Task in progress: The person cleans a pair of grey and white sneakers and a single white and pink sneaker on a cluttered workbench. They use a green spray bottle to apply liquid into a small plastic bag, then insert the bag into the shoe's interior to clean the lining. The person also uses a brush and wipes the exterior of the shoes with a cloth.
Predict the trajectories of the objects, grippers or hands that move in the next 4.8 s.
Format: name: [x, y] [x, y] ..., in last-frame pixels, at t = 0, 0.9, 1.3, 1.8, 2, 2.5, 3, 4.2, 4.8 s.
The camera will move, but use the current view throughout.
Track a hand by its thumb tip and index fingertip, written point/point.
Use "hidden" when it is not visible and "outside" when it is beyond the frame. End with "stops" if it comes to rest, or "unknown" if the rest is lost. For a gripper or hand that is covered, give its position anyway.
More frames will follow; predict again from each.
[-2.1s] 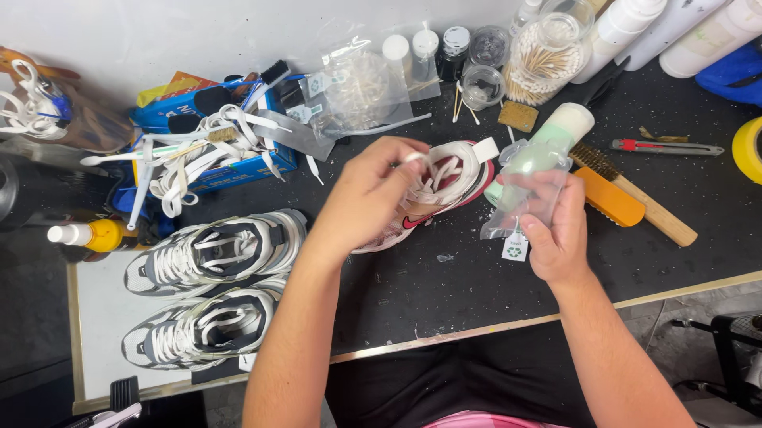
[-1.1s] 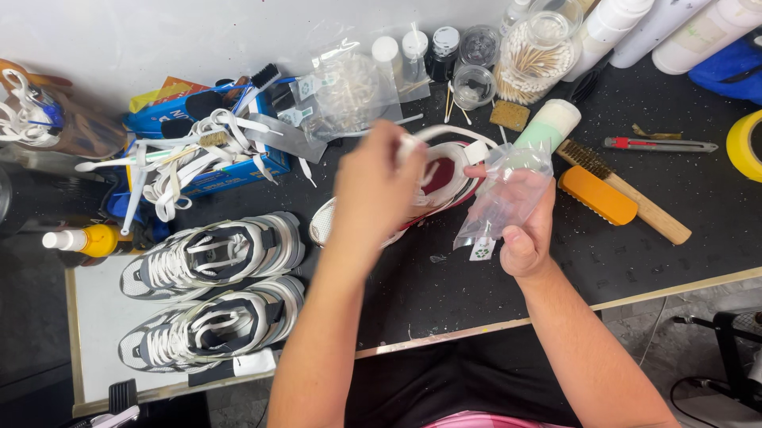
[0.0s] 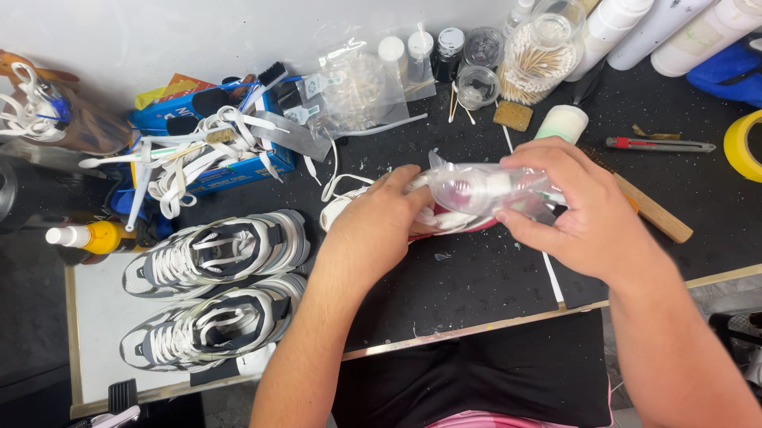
white and pink sneaker: [414, 212] [411, 222] [412, 219] [414, 235] [409, 234] [405, 235] [406, 236] [411, 239] [407, 249]
clear inflated plastic bag: [488, 193] [452, 213] [453, 210] [463, 249] [462, 255] [456, 256] [452, 258] [517, 284] [474, 284]
left hand: [412, 221]/[427, 194] [422, 235]/[427, 222] [419, 232]/[427, 218] [420, 252]/[426, 242] [426, 259]/[424, 246] [426, 261]/[422, 250] [429, 262]/[426, 246] [420, 250]/[418, 227] [418, 249]/[422, 226]
right hand: [507, 215]/[515, 165] [463, 224]/[452, 194] [453, 223]/[460, 189] [506, 254]/[463, 232] [492, 262]/[463, 238] [472, 263]/[446, 232] [468, 254]/[438, 224] [554, 244]/[540, 240] [524, 260]/[495, 247]

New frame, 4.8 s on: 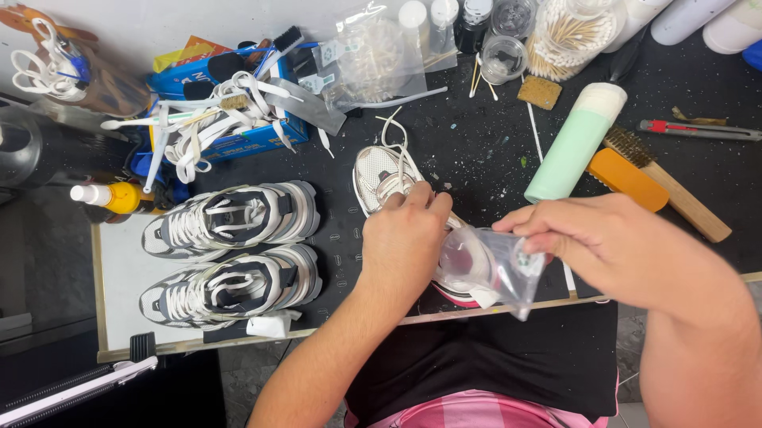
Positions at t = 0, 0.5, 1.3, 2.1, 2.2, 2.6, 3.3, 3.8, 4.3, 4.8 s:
white and pink sneaker: [423, 226] [429, 225] [427, 219] [419, 218] [420, 218] [423, 218] [422, 221] [425, 222] [437, 212] [437, 219]
clear inflated plastic bag: [491, 266] [465, 266] [455, 262] [451, 260] [450, 260] [449, 256] hidden hidden hidden hidden
left hand: [434, 226]/[440, 203] [446, 233]/[431, 213] [449, 231]/[433, 207] [434, 224]/[413, 223] [434, 225]/[414, 222] [437, 229]/[417, 222] [427, 231]/[416, 233] [421, 230]/[401, 216] [341, 197]/[360, 175] [315, 215]/[369, 188]
right hand: [547, 244]/[516, 229] [499, 261]/[481, 240] [465, 295]/[463, 271] [458, 281]/[466, 258] [463, 273]/[463, 255] [444, 266]/[442, 210] [437, 237]/[436, 201] [456, 222]/[436, 201] [480, 224]/[472, 197] [454, 240]/[443, 199]

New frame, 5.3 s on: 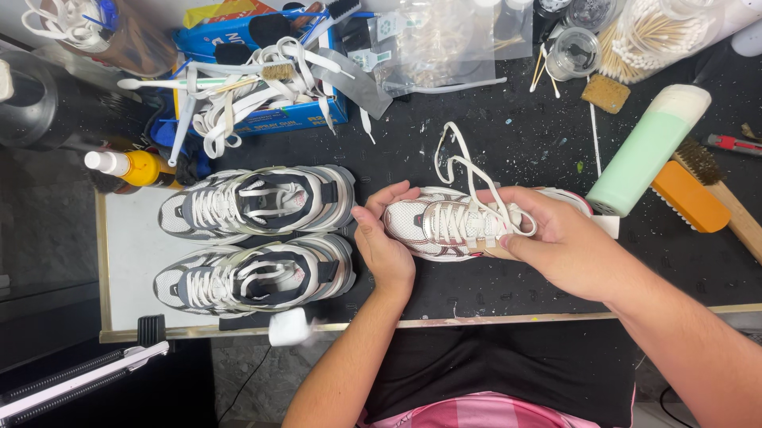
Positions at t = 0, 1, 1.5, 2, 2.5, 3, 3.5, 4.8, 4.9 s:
white and pink sneaker: [485, 222] [500, 229] [507, 229] [496, 220] [495, 220] [494, 214] [488, 212] [501, 254] [490, 253]
left hand: [352, 212]/[405, 187] [432, 200]/[428, 192] [433, 197]/[431, 190] [415, 166]/[416, 159] [413, 166]/[415, 160] [524, 241]/[518, 203] [545, 233]/[521, 229] [361, 240]/[405, 202] [352, 234]/[401, 208]
right hand: [502, 241]/[477, 201] [496, 256]/[492, 212] [582, 238]/[553, 201] [523, 227]/[496, 211] [712, 197]/[696, 185] [572, 241]/[566, 227] [592, 239]/[585, 220] [586, 272]/[587, 232] [574, 263]/[579, 227]

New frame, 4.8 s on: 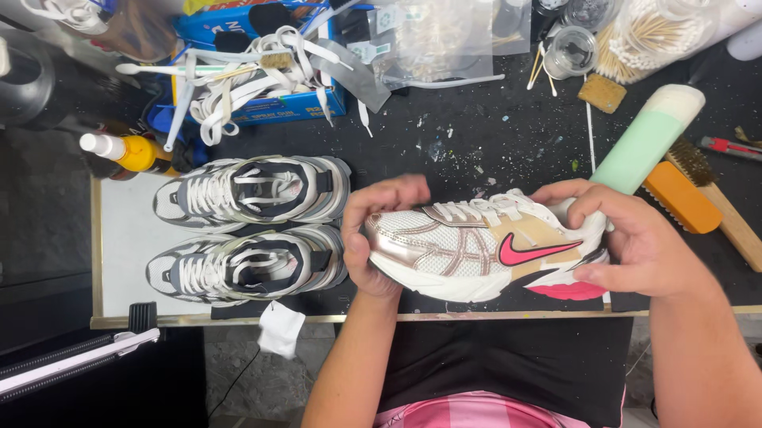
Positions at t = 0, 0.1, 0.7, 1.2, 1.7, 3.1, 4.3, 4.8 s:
white and pink sneaker: [486, 250] [477, 248] [474, 208] [449, 185] [433, 193] [431, 182] stops
mint green hand pump: [651, 134] [651, 134] [651, 134] [651, 134] [651, 134] [612, 281] [575, 308] [539, 341]
clear flat plastic bag: [433, 46] [433, 46] [433, 46] [433, 46] [433, 46] [573, 144] [539, 156] [527, 161]
left hand: [350, 235]/[394, 198] [341, 229]/[391, 204] [376, 193]/[388, 156] [456, 271]/[414, 211] [513, 273]/[510, 217] [530, 137]/[505, 128] [531, 198]/[533, 179] [529, 191]/[533, 181]
right hand: [572, 269]/[573, 230] [561, 261]/[566, 225] [519, 243]/[558, 229] [485, 248]/[520, 222] [644, 143]/[689, 121] [631, 272]/[609, 243] [569, 269]/[561, 220] [541, 274]/[527, 225]

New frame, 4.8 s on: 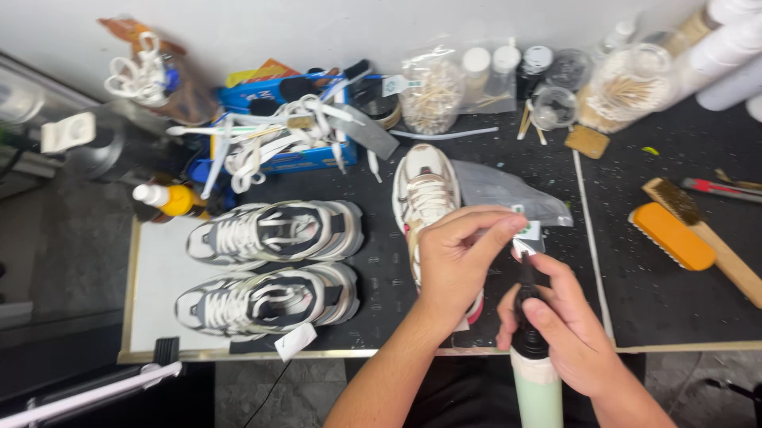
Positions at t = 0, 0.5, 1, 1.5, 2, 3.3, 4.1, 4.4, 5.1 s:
mint green hand pump: [535, 369] [558, 366] [579, 374] [574, 388] [585, 393] [557, 374] [546, 373] [537, 370] [549, 384]
clear flat plastic bag: [512, 200] [528, 215] [558, 188] [570, 233] [565, 254] [541, 240] [533, 236] [529, 238] [520, 219]
left hand: [513, 225]/[517, 217] [514, 225]/[518, 220] [534, 242]/[540, 238] [552, 282]/[546, 262] [557, 286]/[551, 257] [545, 258]/[534, 247] [557, 285]/[544, 257] [536, 262]/[536, 253] [518, 244]/[515, 233]
right hand: [532, 303]/[518, 257] [547, 288]/[531, 238] [552, 299]/[540, 259] [555, 316]/[543, 275] [576, 287]/[558, 270] [549, 268]/[542, 260] [551, 272]/[541, 255] [538, 274]/[534, 262] [539, 287]/[530, 251]

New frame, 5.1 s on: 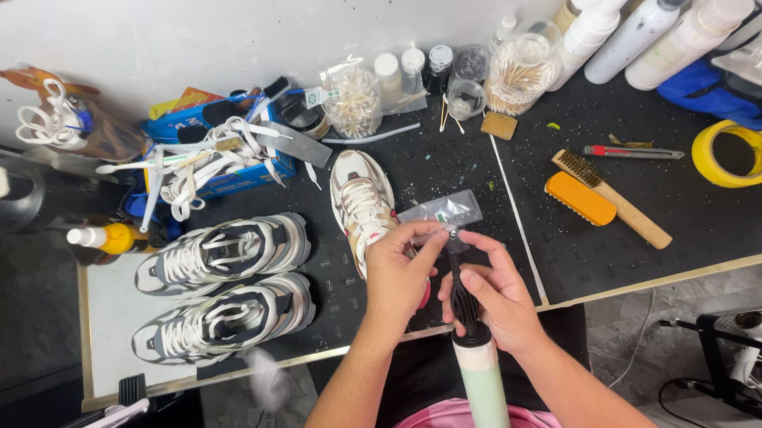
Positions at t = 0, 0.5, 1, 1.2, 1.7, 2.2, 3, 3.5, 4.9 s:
mint green hand pump: [477, 359] [480, 347] [474, 340] [475, 335] [471, 330] [470, 322] [467, 314] [460, 313] [493, 270]
clear flat plastic bag: [442, 213] [454, 215] [453, 178] [456, 186] [443, 201] [453, 180] [451, 180] [451, 181] [578, 132]
left hand: [443, 236]/[441, 226] [450, 246]/[456, 233] [454, 243]/[459, 232] [455, 242]/[458, 230] [450, 247]/[446, 229] [453, 240]/[451, 229] [448, 225]/[443, 216] [447, 214]/[421, 203] [490, 328]/[451, 270]
right hand: [470, 272]/[460, 240] [476, 254]/[470, 252] [472, 242]/[463, 232] [472, 240]/[467, 236] [470, 242]/[462, 236] [476, 241]/[466, 232] [469, 215]/[462, 217] [473, 216]/[464, 213] [546, 156]/[545, 195]

